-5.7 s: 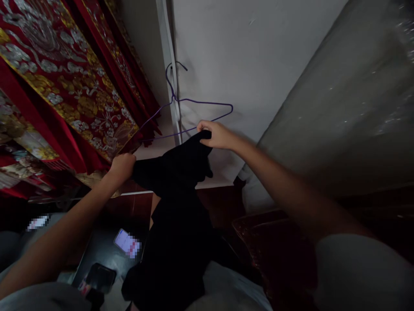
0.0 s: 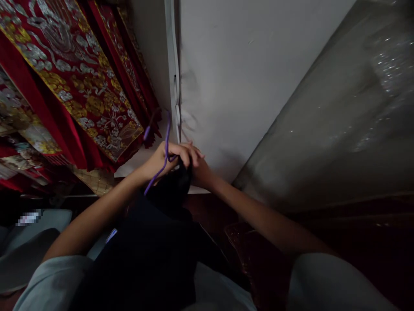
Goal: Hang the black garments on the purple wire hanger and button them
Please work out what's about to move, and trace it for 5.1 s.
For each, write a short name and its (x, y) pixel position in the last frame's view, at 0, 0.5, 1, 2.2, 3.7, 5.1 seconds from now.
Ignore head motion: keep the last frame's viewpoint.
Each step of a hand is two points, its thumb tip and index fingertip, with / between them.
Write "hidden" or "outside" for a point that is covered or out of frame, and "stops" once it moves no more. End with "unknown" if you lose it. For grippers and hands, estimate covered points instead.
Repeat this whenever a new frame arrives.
black garment: (155, 229) (176, 169) (180, 178) (178, 179) (185, 188) (186, 192)
purple wire hanger: (163, 168) (199, 100) (186, 112) stops
left hand: (201, 159)/(184, 164) (160, 168)/(165, 167) (163, 191)/(166, 188) (180, 206)/(173, 195) (192, 149)/(194, 155) (193, 145)/(194, 151)
right hand: (178, 171)/(173, 150) (220, 129)/(230, 106) (197, 155)/(203, 133) (186, 194)/(192, 205) (189, 205)/(190, 210) (192, 208)/(195, 212)

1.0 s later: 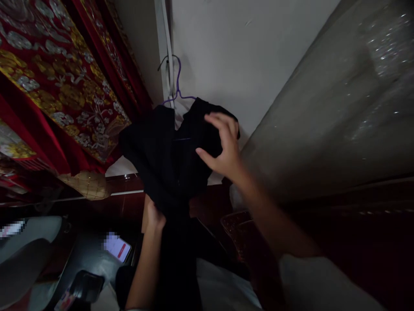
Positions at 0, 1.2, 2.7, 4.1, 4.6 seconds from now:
black garment: (176, 177) (174, 179) (182, 188) (184, 193) (187, 191)
left hand: (158, 192)/(162, 189) (178, 207)/(170, 197) (187, 146)/(189, 152) (189, 142)/(191, 148) (205, 143)/(203, 154)
right hand: (195, 152)/(200, 127) (184, 194)/(190, 205) (187, 206)/(189, 210) (191, 209)/(194, 213) (189, 211)/(191, 215)

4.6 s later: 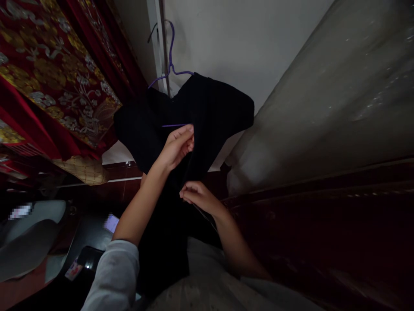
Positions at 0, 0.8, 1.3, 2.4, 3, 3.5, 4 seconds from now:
black garment: (178, 175) (183, 171) (173, 167) (171, 156) (161, 159) (170, 172) (167, 196)
left hand: (197, 125)/(194, 137) (185, 141)/(188, 150) (187, 189)/(195, 187) (183, 170)/(184, 172) (80, 59)/(97, 79) (137, 144)/(138, 152) (166, 145)/(167, 151)

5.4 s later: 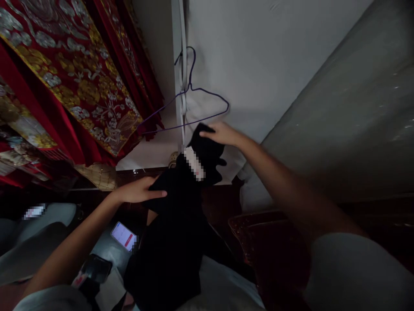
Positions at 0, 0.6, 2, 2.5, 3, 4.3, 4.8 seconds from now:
black garment: (178, 207) (184, 208) (193, 184) (188, 182) (186, 200) (192, 178) (184, 172)
purple wire hanger: (189, 99) (189, 99) (193, 96) (194, 92) (159, 108) (188, 98) (184, 100)
left hand: (166, 193)/(164, 198) (157, 193)/(156, 199) (165, 104)/(167, 109) (158, 110)/(156, 114) (169, 114)/(179, 122) (192, 168)/(188, 161) (190, 193)/(185, 182)
right hand: (199, 138)/(209, 141) (217, 150)/(223, 154) unknown

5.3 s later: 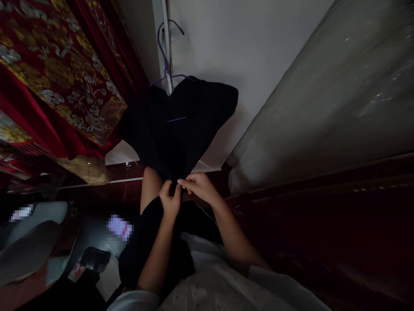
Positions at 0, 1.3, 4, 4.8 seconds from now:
black garment: (171, 164) (164, 166) (182, 190) (178, 201)
right hand: (175, 182)/(182, 190) (174, 134)/(180, 140) (186, 177)/(191, 179) (188, 170)/(197, 173)

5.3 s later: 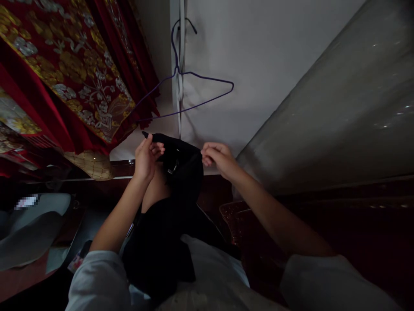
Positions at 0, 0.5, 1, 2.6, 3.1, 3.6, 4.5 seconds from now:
black garment: (178, 199) (165, 215) (178, 189) (192, 162) (202, 166) (187, 164) (189, 166)
purple wire hanger: (179, 85) (179, 85) (179, 85) (180, 75) (184, 72) (182, 75) (179, 74)
left hand: (152, 133)/(153, 143) (140, 127)/(146, 148) (138, 149)/(132, 151) (154, 94)/(154, 92) (158, 90)/(160, 88) (150, 95)/(152, 97) (160, 84)/(162, 83)
right hand: (200, 151)/(206, 156) (165, 197)/(161, 168) (208, 138)/(203, 137) (259, 83)/(265, 74) unknown

